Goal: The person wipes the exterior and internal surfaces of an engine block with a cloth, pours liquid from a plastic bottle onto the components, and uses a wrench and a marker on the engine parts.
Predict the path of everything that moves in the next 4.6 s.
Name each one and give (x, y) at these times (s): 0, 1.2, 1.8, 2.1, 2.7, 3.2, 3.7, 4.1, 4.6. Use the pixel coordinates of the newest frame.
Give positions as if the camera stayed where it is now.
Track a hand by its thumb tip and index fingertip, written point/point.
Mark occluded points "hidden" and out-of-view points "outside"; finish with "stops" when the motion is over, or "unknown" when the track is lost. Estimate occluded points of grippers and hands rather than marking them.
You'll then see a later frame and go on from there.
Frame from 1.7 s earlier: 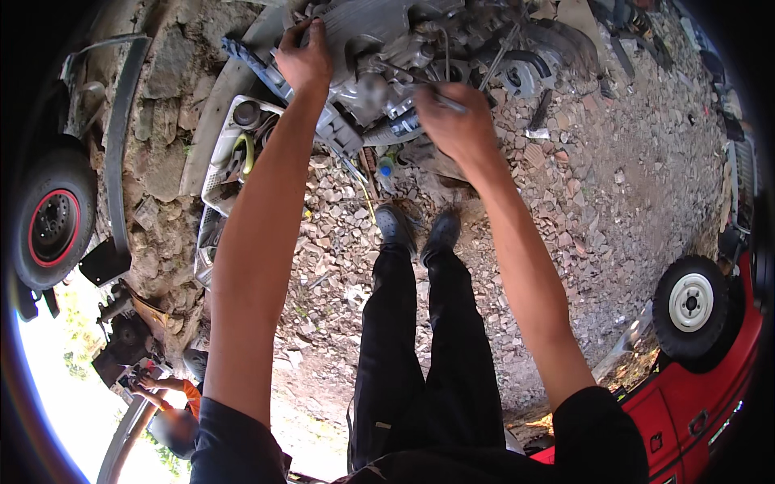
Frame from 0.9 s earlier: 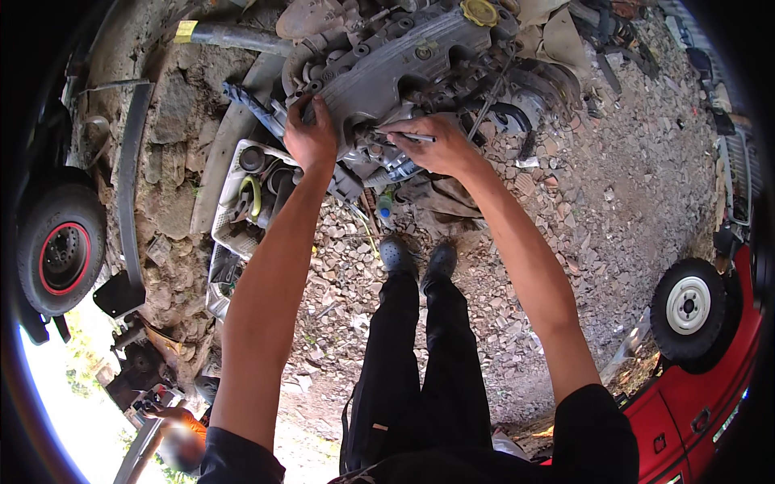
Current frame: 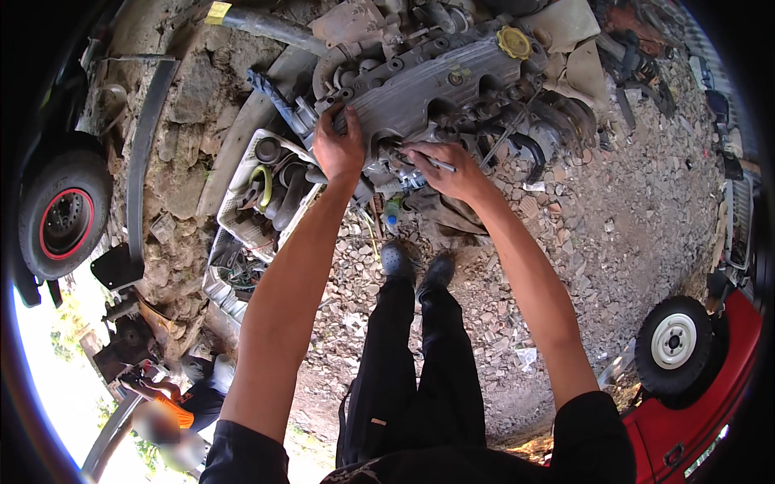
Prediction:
slim silver metal wrench: (432, 162) (441, 165) (429, 164) (435, 166) (465, 216) (477, 216) (475, 204) (472, 209) (472, 180)
left hand: (350, 108)/(340, 108) (353, 110)/(342, 109) (351, 108)/(340, 107) (355, 107)/(342, 105) (371, 147)/(343, 90) (371, 137)/(348, 89) (376, 140)/(325, 116) (375, 141)/(322, 115) (357, 138)/(342, 140)
right hand: (414, 158)/(410, 151) (423, 162)/(415, 156) (417, 161)/(411, 151) (415, 164)/(413, 154) (468, 208)/(450, 195) (483, 209)/(461, 198) (474, 188)/(456, 181) (475, 196)/(454, 189) (475, 164)/(452, 160)

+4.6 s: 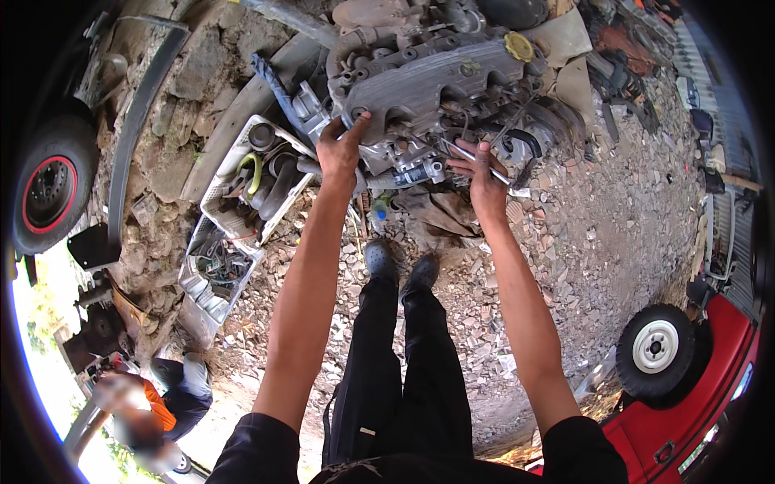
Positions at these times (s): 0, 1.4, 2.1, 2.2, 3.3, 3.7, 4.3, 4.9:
slim silver metal wrench: (478, 162) (485, 182) (439, 134) (439, 129) (434, 142) (437, 138) (439, 150) (432, 144)
left hand: (369, 114)/(349, 120) (366, 100)/(357, 117) (350, 76)/(342, 92) (348, 76)/(341, 94) (346, 85)/(338, 99) stops
right hand: (485, 144)/(458, 144) (498, 167)/(471, 157) (425, 134)/(425, 125) (423, 129)/(421, 122) (420, 138)/(422, 134) (427, 142)/(424, 132) (426, 143)/(427, 140) (424, 147)/(420, 137)

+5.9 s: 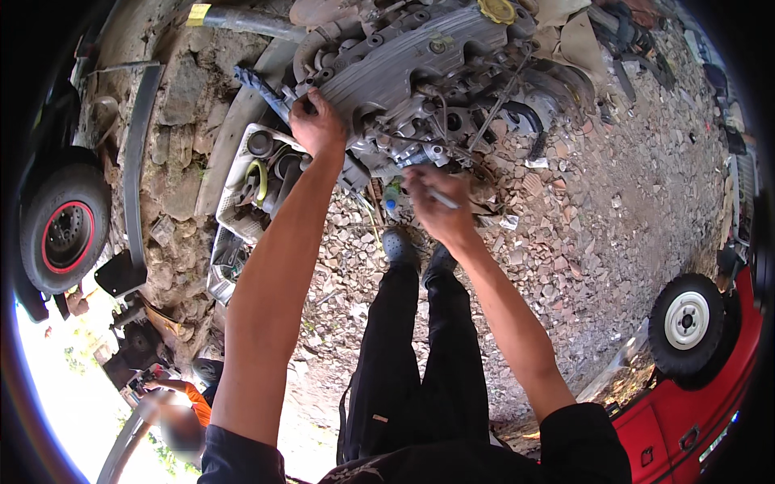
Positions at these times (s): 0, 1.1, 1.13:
slim silver metal wrench: (438, 196) (380, 182) (379, 183)
right hand: (410, 173)/(408, 168) (372, 170)/(373, 159) (371, 172)/(372, 162)

